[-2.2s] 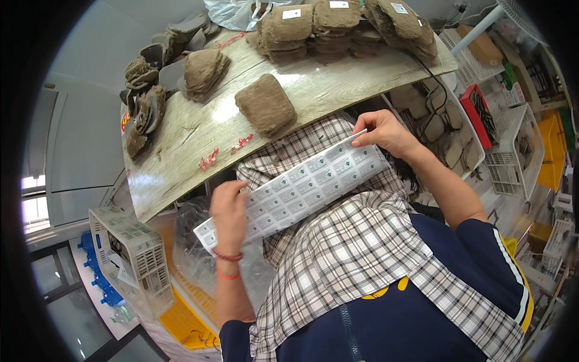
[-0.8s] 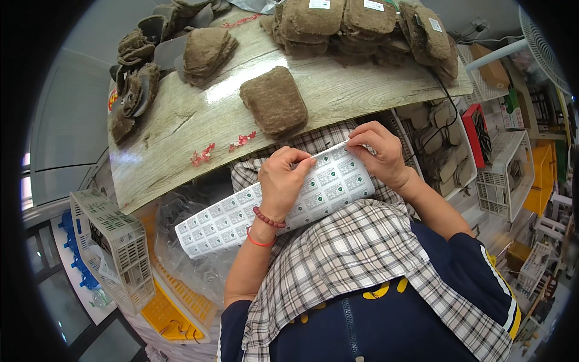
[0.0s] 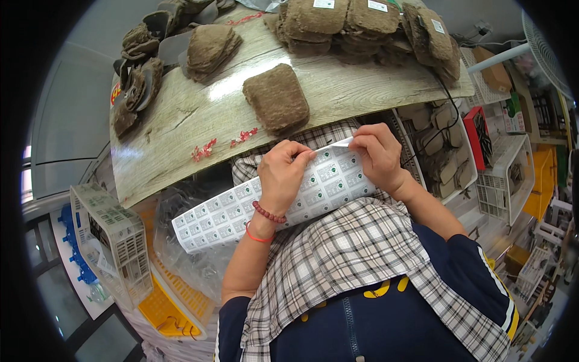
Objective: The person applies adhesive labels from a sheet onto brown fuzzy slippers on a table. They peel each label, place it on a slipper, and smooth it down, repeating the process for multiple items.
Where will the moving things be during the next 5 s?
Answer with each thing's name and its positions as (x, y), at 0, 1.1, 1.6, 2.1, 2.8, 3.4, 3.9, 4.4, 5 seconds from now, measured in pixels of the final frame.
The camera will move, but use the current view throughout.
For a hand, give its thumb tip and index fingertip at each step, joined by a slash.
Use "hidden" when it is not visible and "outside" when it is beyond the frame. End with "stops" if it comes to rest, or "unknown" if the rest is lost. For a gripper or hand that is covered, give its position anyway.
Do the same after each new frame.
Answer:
white label sheet: (278, 199) (269, 210) (269, 210) (269, 210) (269, 210) (269, 210) (269, 210) (265, 203) (266, 208)
brown fuzzy slipper piece: (276, 97) (276, 97) (276, 97) (276, 97) (276, 97) (276, 97) (273, 105) (348, 74) (363, 99)
small white adhesive label: (342, 143) (291, 99) (292, 102) (290, 102) (291, 101) (289, 98) (278, 96) (350, 63) (364, 91)
left hand: (309, 154)/(306, 153) (307, 150)/(303, 152) (312, 156)/(307, 158) (310, 156)/(302, 157) (312, 159)/(306, 157) (312, 157)/(307, 158) (306, 150)/(301, 153) (298, 154)/(293, 156) (297, 155)/(296, 152)
right hand: (355, 145)/(356, 144) (293, 86)/(298, 88) (297, 89)/(301, 86) (297, 91)/(302, 87) (295, 96)/(296, 64) (294, 87)/(302, 69) (283, 84)/(287, 69) (355, 43)/(357, 38) (324, 148)/(319, 143)

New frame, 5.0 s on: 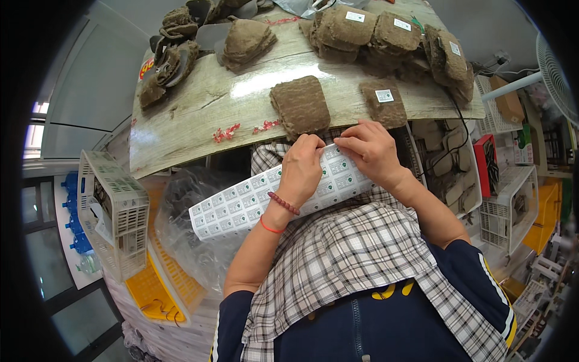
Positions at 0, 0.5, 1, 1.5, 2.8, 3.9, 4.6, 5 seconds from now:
brown fuzzy slipper piece: (300, 105) (300, 105) (300, 105) (300, 105) (306, 109) (388, 97) stops
small white adhesive label: hidden (338, 164) (307, 102) (307, 105) (309, 106) (389, 89) stops
small white adhesive label: hidden hidden hidden hidden hidden hidden (343, 147) (303, 106)
left hand: (320, 149)/(320, 148) (313, 158)/(310, 160) (317, 150)/(315, 150) (318, 152)/(315, 152) (319, 155)/(315, 155) (320, 149)/(322, 140) (313, 154)/(310, 156) (310, 148)/(308, 148)
right hand: (345, 147)/(342, 141) (354, 158)/(353, 156) (316, 95)/(316, 97) (315, 98)/(318, 98) (317, 95)/(327, 83) (345, 147)/(343, 142) (354, 140)/(356, 139) (313, 97)/(315, 98)

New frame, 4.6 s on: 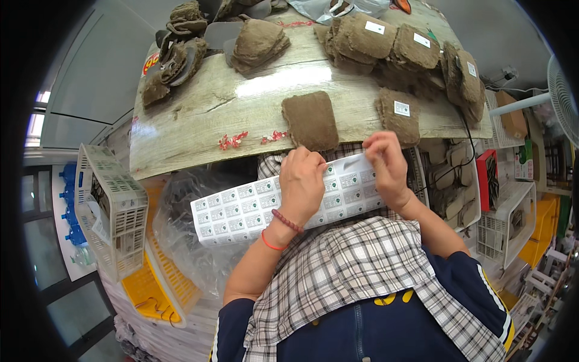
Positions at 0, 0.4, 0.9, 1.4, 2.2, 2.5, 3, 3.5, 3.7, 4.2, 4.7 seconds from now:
white label sheet: (289, 203) (291, 197) (291, 197) (291, 197) (291, 197) (296, 196) (308, 191) (306, 191) (304, 192) (299, 187) (299, 187)
brown fuzzy slipper piece: (310, 120) (310, 120) (310, 120) (310, 120) (315, 122) (349, 102) (400, 112) stops
small white adhesive label: (356, 161) (317, 116) (316, 118) (316, 118) (312, 117) (349, 95) (403, 104) stops
small white adhesive label: hidden hidden hidden hidden hidden hidden hidden hidden (337, 162) (324, 113) (315, 116)
left hand: (324, 164)/(320, 166) (321, 158)/(319, 158) (320, 158)/(318, 158) (321, 161)/(317, 160) (321, 160)/(318, 159) (317, 161)/(314, 161) (330, 154)/(331, 151) (324, 158)/(329, 146) (319, 162)/(321, 152) (313, 155)/(312, 153) (314, 154)/(312, 153)
right hand: (365, 154)/(367, 153) (326, 107)/(327, 108) (324, 107)/(327, 107) (323, 112)/(327, 106) (322, 103)/(330, 97) (366, 80)/(371, 78) (356, 156)/(354, 148) (346, 157)/(347, 153) (349, 159)/(350, 157) (331, 106)/(332, 107) (322, 108)/(325, 108)

